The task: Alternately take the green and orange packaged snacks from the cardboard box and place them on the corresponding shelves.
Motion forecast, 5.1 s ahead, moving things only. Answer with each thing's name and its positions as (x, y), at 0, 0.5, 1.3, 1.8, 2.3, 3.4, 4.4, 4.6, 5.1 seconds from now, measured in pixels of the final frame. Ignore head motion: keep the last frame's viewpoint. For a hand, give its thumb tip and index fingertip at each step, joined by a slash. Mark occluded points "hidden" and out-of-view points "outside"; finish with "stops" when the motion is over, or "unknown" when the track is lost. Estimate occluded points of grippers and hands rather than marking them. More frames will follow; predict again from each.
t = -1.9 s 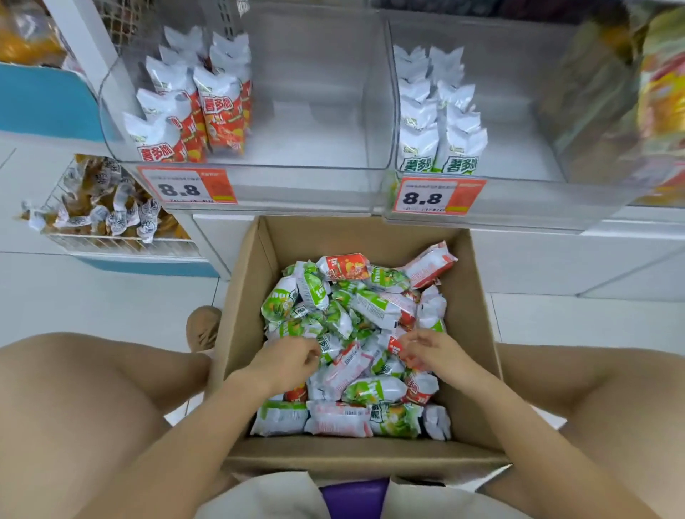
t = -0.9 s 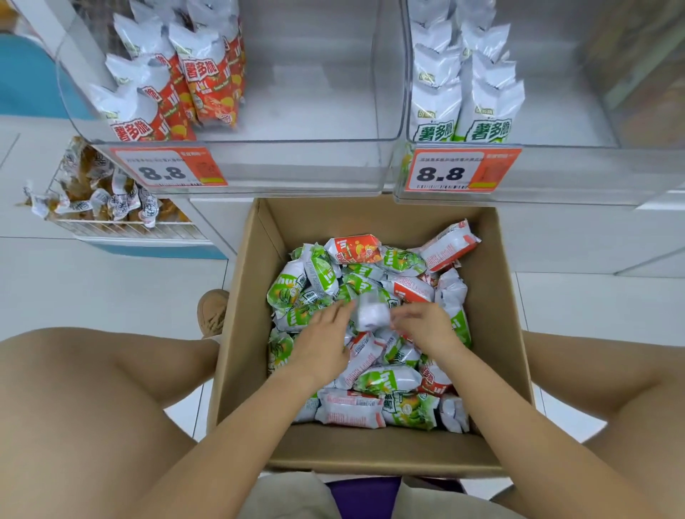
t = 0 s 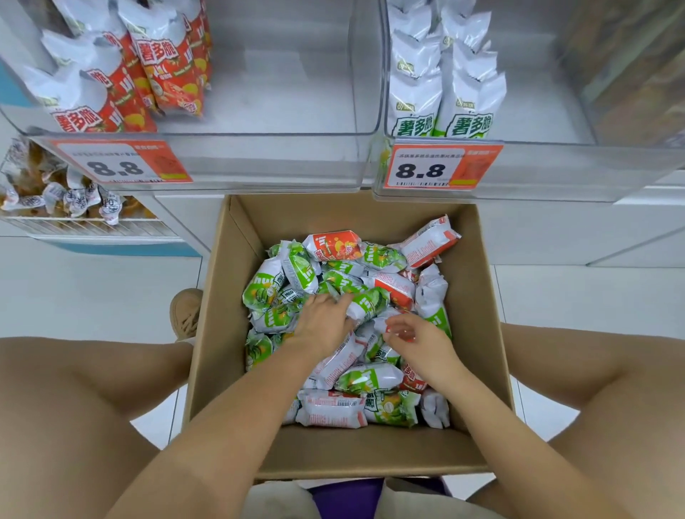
green and white snack packet: (365, 305) (355, 318) (368, 338) (391, 335) (381, 333) (657, 163) (625, 83) (619, 84) (605, 65)
green and white snack packet: (276, 317) (294, 317) (303, 324) (303, 322) (322, 333) (552, 106) (488, 12) (485, 21) outside
left hand: (354, 314)/(352, 287) (299, 301)/(300, 290) (297, 324)/(302, 317) (316, 321)/(282, 300) (341, 336)/(298, 306) (552, 157)/(545, 23) (505, 5)/outside (502, 12)/outside (610, 74)/(584, 50)
right hand: (384, 334)/(384, 320) (341, 326)/(368, 306) (359, 338)/(382, 326) (380, 330)/(403, 325) (376, 332)/(386, 321) (602, 179)/(601, 137) (576, 102)/(619, 63) (575, 96)/(625, 44) (572, 89)/(637, 16)

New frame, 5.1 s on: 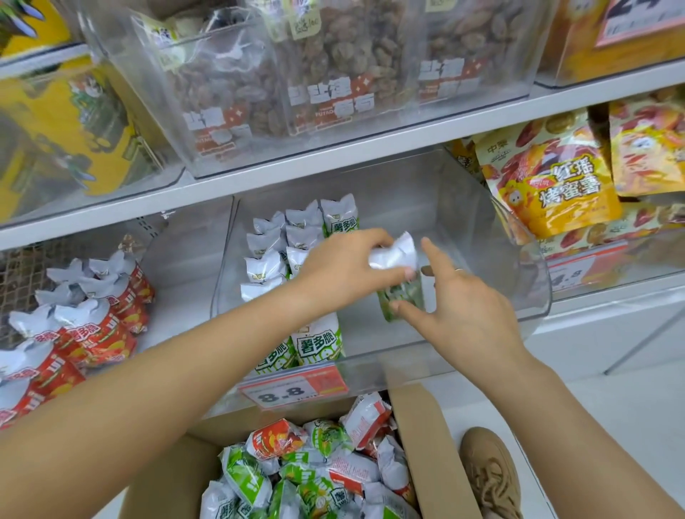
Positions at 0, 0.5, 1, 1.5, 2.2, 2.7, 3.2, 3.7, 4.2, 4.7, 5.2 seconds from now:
green and white snack packet: (398, 276) (345, 247) (343, 236) stops
green and white snack packet: (387, 504) (387, 504) (387, 504) outside outside outside outside outside outside (398, 289) (461, 264)
green and white snack packet: hidden hidden outside outside outside outside outside outside outside (260, 367) (354, 244)
left hand: (417, 272)/(398, 252) (353, 234)/(338, 218) (326, 268)/(336, 269) outside outside outside outside outside outside/(223, 501) (278, 408)/(256, 321) (373, 251)/(339, 218)
right hand: (390, 292)/(420, 227) (403, 291)/(406, 269) (399, 302)/(395, 301) outside/(347, 493) outside/(386, 491) outside/(361, 515) outside/(300, 499) outside outside/(269, 515) (381, 282)/(402, 247) (438, 258)/(483, 226)

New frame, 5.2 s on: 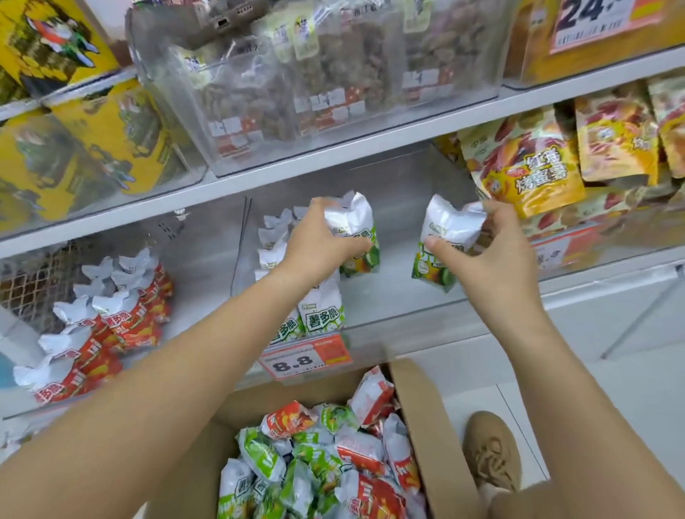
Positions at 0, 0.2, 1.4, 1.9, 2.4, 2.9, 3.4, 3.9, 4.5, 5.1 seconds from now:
green and white snack packet: (445, 243) (446, 247) (356, 277) (357, 281) (356, 271) stops
green and white snack packet: (354, 232) (357, 251) (347, 236) stops
orange and white snack packet: (360, 450) (360, 450) (360, 450) (360, 450) (360, 450) (360, 450) (359, 456) (354, 454) (262, 473) (112, 306)
orange and white snack packet: (288, 419) (288, 419) (288, 419) (288, 419) (288, 419) (288, 419) (294, 416) (264, 432) (199, 468) (29, 343)
left hand: (371, 237)/(341, 209) (371, 251)/(345, 217) (365, 278)/(343, 238) (365, 256)/(336, 229) (281, 460)/(292, 458) (253, 506)/(258, 502) (281, 443)/(301, 398) (259, 438)/(264, 420) (171, 498)/(204, 449) (38, 348)/outside
right hand: (425, 238)/(462, 209) (424, 245)/(457, 209) (396, 279)/(402, 267) (396, 278)/(398, 270) (347, 477)/(355, 455) (382, 443)/(359, 402) (324, 459)/(343, 438) (319, 448)/(336, 441) (203, 513)/(235, 452) (88, 325)/(87, 290)

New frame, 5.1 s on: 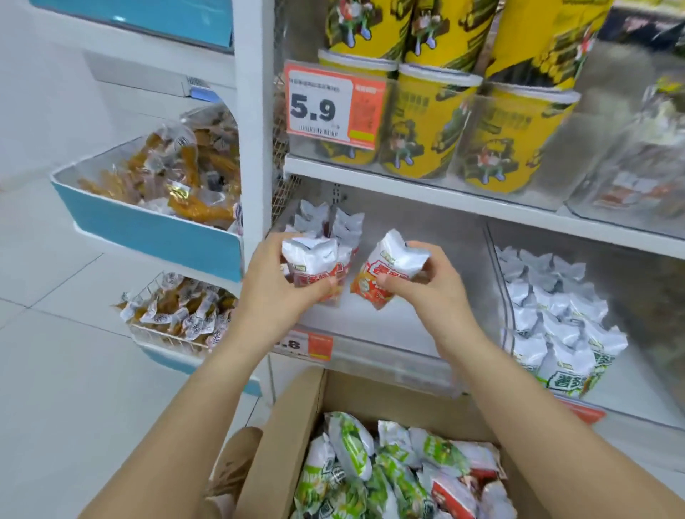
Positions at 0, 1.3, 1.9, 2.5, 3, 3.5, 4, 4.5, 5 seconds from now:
orange and white snack packet: (386, 269) (324, 278) (322, 277) (327, 274) stops
orange and white snack packet: (312, 265) (319, 310) stops
left hand: (340, 279)/(308, 239) (317, 308)/(318, 284) (301, 303)/(309, 294) (291, 270)/(295, 263) (368, 417)/(375, 411) outside outside (409, 506)/(391, 503) outside/(429, 495)
right hand: (377, 280)/(398, 250) (331, 270)/(329, 276) (324, 270)/(335, 266) (355, 238)/(329, 255) (408, 414)/(398, 418) outside outside outside/(437, 515) outside/(452, 510)

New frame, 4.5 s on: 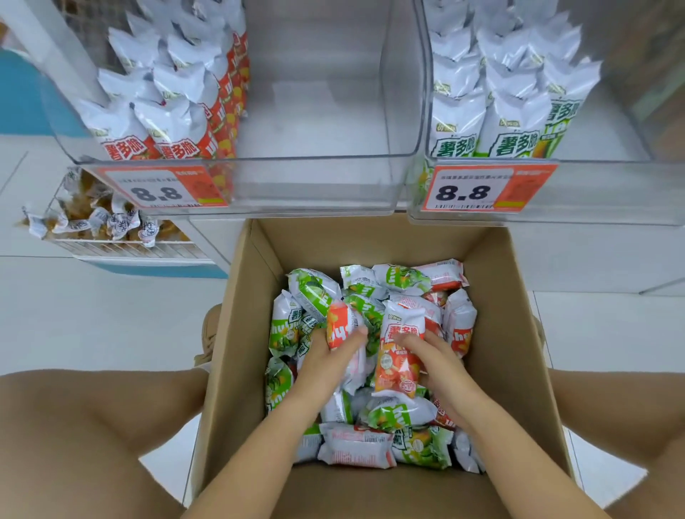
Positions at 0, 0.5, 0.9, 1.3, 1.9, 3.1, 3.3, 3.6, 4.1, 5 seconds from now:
orange and white snack packet: (399, 349) (413, 351) (491, 297) outside outside (252, 2) stops
orange and white snack packet: (347, 340) (360, 329) (358, 258) (509, 81) outside (265, 114) (263, 118) (267, 82) (264, 59) (258, 66)
green and white snack packet: (398, 412) (398, 412) (398, 412) hidden hidden hidden hidden hidden hidden (384, 414)
left hand: (361, 325)/(348, 328) (373, 338)/(362, 308) (372, 302)/(323, 217) (542, 107)/(497, 19) (193, 29)/outside (230, 127)/(235, 80) (227, 128)/(234, 81) (236, 54)/(249, 22) (244, 33)/outside (333, 395)/(333, 375)
right hand: (393, 337)/(390, 327) (405, 321)/(396, 317) (469, 300)/(484, 260) outside (369, 51)/outside (259, 33)/(291, 29) (273, 97)/(293, 91) (291, 117)/(307, 129) (298, 109)/(307, 120) (412, 427)/(389, 383)

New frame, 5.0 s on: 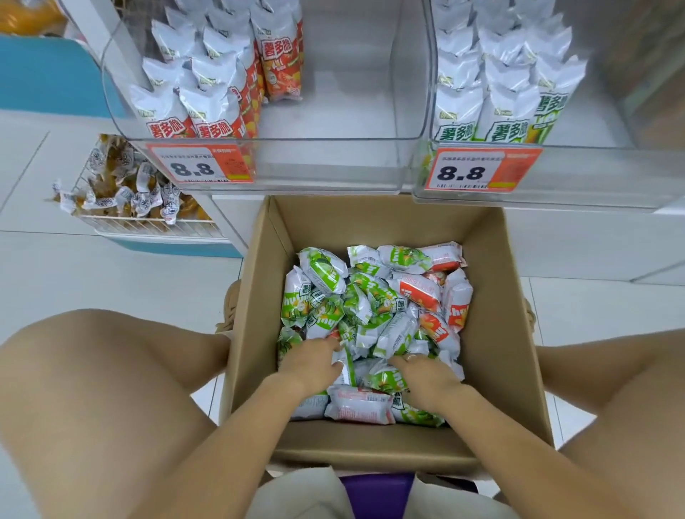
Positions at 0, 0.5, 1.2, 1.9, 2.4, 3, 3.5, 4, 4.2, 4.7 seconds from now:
green and white snack packet: (385, 378) (386, 375) (414, 328) (414, 286) (455, 278) (461, 287) (434, 311) (428, 329) (423, 331) (426, 335)
green and white snack packet: (375, 291) (375, 291) (374, 288) (330, 263) (351, 260) (382, 267) (349, 345) (344, 323) (345, 324) (371, 323)
left hand: (340, 358)/(340, 342) (344, 344)/(345, 335) (344, 310)/(370, 290) (297, 260)/(308, 255) (299, 251)/(315, 248) (343, 263)/(344, 266) (353, 275)/(364, 277) (342, 327)/(334, 307) (345, 334)/(335, 308) (378, 322)/(371, 305)
right hand: (410, 389)/(390, 352) (395, 386)/(391, 352) (421, 323)/(415, 320) (421, 272)/(430, 267) (464, 268)/(462, 244) (473, 241)/(478, 216) (429, 271)/(422, 265) (417, 300)/(433, 283) (413, 301)/(426, 286) (418, 308)/(430, 294)

